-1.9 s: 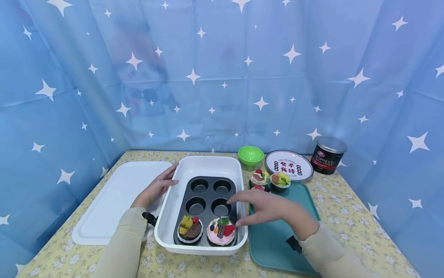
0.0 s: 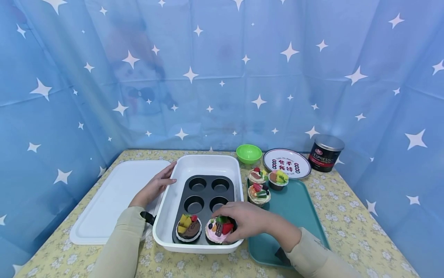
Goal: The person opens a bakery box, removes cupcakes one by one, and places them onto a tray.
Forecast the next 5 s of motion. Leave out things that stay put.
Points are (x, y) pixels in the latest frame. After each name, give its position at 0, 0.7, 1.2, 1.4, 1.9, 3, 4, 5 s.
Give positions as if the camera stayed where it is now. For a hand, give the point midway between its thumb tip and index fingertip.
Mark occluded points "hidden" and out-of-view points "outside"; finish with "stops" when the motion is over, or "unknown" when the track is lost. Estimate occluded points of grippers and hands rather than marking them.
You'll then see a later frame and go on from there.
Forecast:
pink frosted cupcake with strawberry: (219, 229) (219, 229) (218, 230) (218, 230) (220, 224) (256, 192) (286, 191) (284, 195)
right hand: (221, 230) (222, 230) (221, 230) (221, 231) (223, 223) (258, 192) (289, 192) (287, 196)

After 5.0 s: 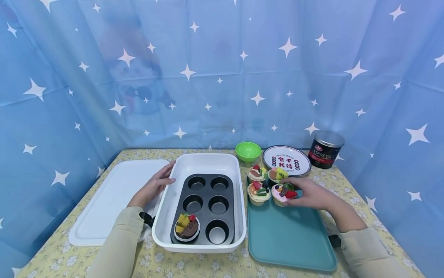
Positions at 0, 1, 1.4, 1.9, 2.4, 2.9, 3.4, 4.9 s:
right hand: (287, 194) (291, 190) (291, 190) (288, 183) (253, 185) (200, 212) (189, 221) (189, 228)

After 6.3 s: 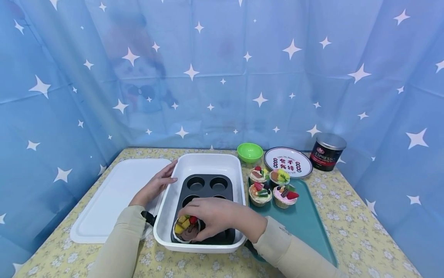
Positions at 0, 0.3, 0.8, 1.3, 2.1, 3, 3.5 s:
chocolate cupcake with yellow fruit: (187, 229) (190, 225) (204, 214) (230, 206) (264, 212) (265, 219) (265, 221)
right hand: (191, 229) (193, 226) (207, 215) (233, 207) (269, 210) (270, 220) (270, 221)

